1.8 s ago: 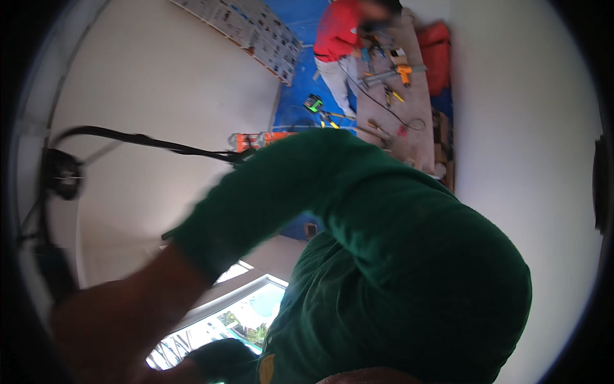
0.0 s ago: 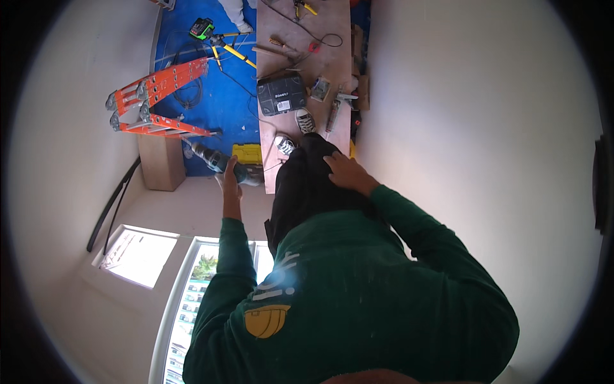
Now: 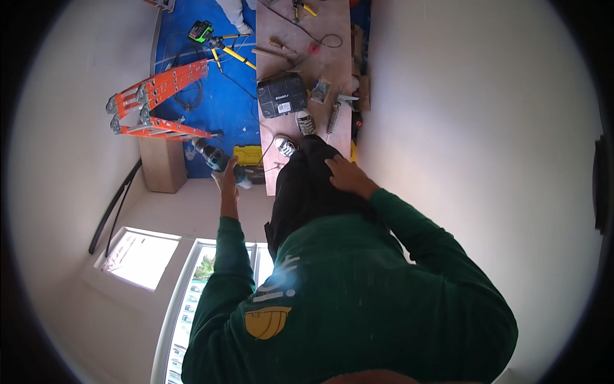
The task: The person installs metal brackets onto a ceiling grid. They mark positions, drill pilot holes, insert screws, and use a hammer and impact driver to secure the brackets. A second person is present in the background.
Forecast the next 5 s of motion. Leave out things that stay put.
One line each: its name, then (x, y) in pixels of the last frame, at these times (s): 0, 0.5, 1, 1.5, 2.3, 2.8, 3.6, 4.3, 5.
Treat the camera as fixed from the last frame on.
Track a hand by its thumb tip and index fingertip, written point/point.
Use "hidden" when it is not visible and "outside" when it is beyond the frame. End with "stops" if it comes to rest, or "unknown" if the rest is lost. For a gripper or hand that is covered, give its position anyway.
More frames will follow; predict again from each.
teal corded power drill: (221, 161) (266, 97) (290, 69) (291, 60) (285, 64) stops
left hand: (234, 157)/(226, 157) (269, 110)/(255, 94) (287, 82)/(284, 63) (294, 71)/(285, 55) (252, 112)/(247, 106) unknown
right hand: (330, 177)/(327, 160) (319, 175)/(327, 157) (321, 156)/(345, 143) (322, 155)/(345, 140) (318, 150)/(336, 139) (356, 131)/(367, 125) (395, 111)/(392, 111) outside outside

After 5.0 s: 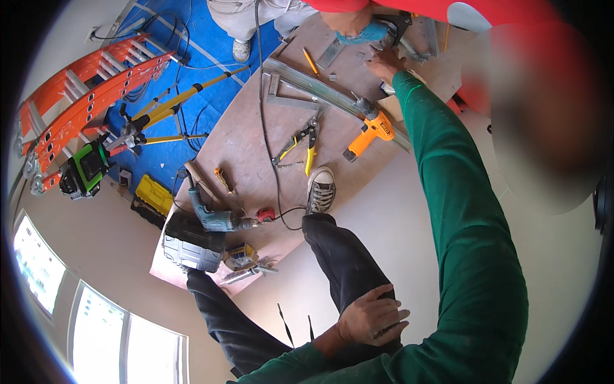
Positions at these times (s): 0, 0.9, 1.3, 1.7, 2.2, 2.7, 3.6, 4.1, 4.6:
clear plastic bag of fasteners: hidden (385, 44) (326, 100) (268, 167) (275, 163) (275, 187) (198, 375) outside outside
left hand: (401, 323)/(405, 313) (407, 323)/(408, 313) (395, 329)/(398, 321) (376, 340)/(382, 321) (372, 343)/(377, 332) (370, 337)/(373, 327) (189, 383)/(167, 337) outside outside
right hand: (370, 61)/(373, 46) (375, 58)/(379, 56) (329, 120)/(324, 110) (267, 195)/(271, 190) (291, 156)/(291, 140) (277, 187)/(284, 184) outside outside outside

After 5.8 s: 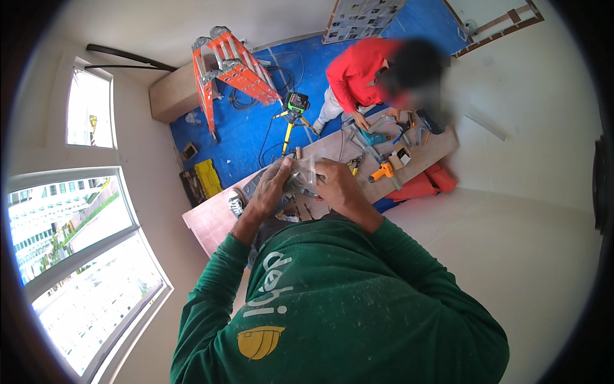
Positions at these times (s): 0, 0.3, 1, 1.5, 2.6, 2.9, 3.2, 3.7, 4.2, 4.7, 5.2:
clear plastic bag of fasteners: (302, 176) (315, 182) (313, 182) (314, 183) (340, 173) (345, 172) (349, 181) (340, 195) (342, 191) (350, 203) (352, 198)
left hand: (287, 160)/(299, 164) (301, 174)/(307, 175) (298, 169)/(306, 172) (303, 165)/(311, 164) (326, 178)/(332, 160) (329, 177)/(333, 159) (332, 183)/(339, 167) (324, 196)/(333, 181) (321, 192)/(331, 177) (339, 204)/(346, 192) (319, 156)/(304, 143)
right hand: (309, 178)/(307, 173) (319, 185)/(313, 174) (323, 189)/(321, 174) (364, 168)/(371, 176) (367, 175)/(365, 171) (365, 185)/(361, 182) (361, 183)/(356, 177) (353, 196)/(352, 192) (375, 191)/(371, 194) (370, 200)/(371, 197) (361, 197)/(361, 194)

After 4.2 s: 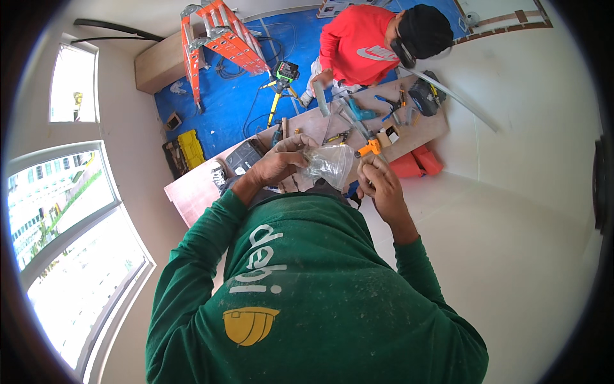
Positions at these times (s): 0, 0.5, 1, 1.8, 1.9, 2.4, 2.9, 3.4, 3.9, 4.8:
clear plastic bag of fasteners: (329, 163) (336, 176) (338, 171) (325, 143) (325, 143) (325, 143) (325, 143) hidden hidden hidden
L-shaped metal bracket: (321, 98) (321, 98) (321, 98) (321, 100) (308, 119) (263, 144) (253, 176) (256, 163) (264, 153) (98, 211)
claw hammer with wooden handle: (285, 130) (285, 130) (285, 130) (285, 130) (285, 130) (285, 130) (288, 135) (316, 158) (326, 153) (194, 184)
left hand: (307, 162)/(318, 147) (325, 176)/(333, 165) (306, 126)/(291, 112) (306, 139)/(305, 138) (306, 156)/(303, 155) (277, 169)/(278, 172) (263, 175)/(265, 180) (265, 175)/(266, 179) (268, 176)/(271, 178) (139, 208)/(146, 207)
right hand: (365, 164)/(360, 168) (358, 174)/(359, 171) (347, 171)/(347, 168) (347, 163)/(348, 162) (338, 165)/(338, 166) (288, 168)/(290, 169) (286, 148)/(292, 150) (306, 157)/(308, 161) (319, 152)/(321, 153) (202, 195)/(198, 171)

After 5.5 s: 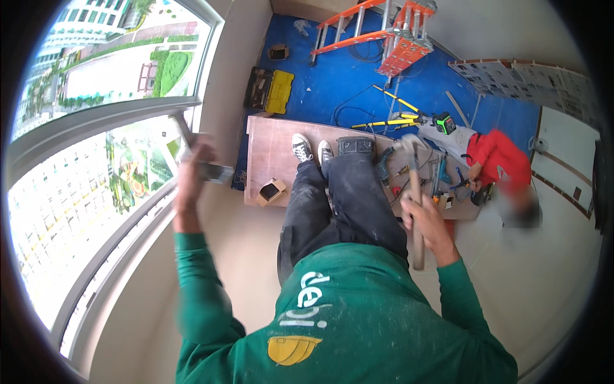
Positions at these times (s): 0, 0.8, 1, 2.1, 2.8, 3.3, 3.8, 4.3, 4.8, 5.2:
L-shaped metal bracket: (197, 154) (350, 136) (322, 137) (515, 321) hidden hidden hidden hidden hidden hidden
claw hammer with wooden handle: (415, 194) (373, 137) (379, 135) (569, 196) hidden hidden hidden hidden hidden hidden
left hand: (201, 141)/(209, 145) (348, 148)/(345, 138) (328, 155)/(318, 144) unknown
right hand: (404, 201)/(405, 203) (377, 118)/(348, 117) (368, 132)/(354, 126) (534, 284)/(553, 259) unknown

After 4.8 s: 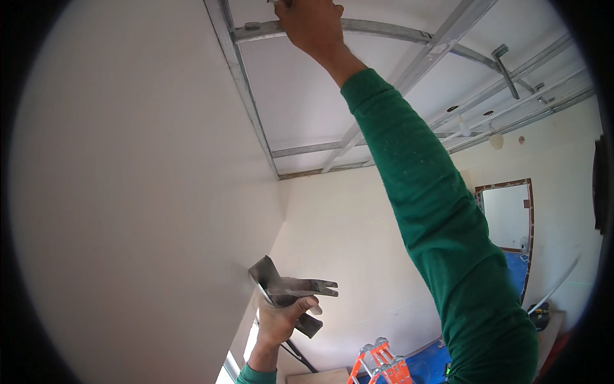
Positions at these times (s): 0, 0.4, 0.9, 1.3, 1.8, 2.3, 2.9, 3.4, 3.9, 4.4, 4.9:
L-shaped metal bracket: (281, 295) (284, 304) (281, 319) (282, 327) (285, 323) (287, 323) (281, 328) (285, 324) (269, 273) (268, 217) (252, 224)
claw hammer with wooden handle: (297, 290) (302, 301) (300, 317) (300, 324) (301, 322) (300, 322) (295, 330) (304, 325) (305, 277) (318, 131) (281, 47)
left hand: (317, 297)/(309, 288) (320, 310)/(311, 297) (318, 328)/(308, 314) (315, 335)/(302, 319) (313, 331)/(307, 322) (314, 334)/(307, 323) (306, 339)/(305, 328) (314, 333)/(312, 322) (304, 292)/(304, 268) (274, 200)/(290, 195) (262, 207)/(273, 215)
right hand: (280, 1)/(289, 4) (272, 2)/(283, 7) outside unknown

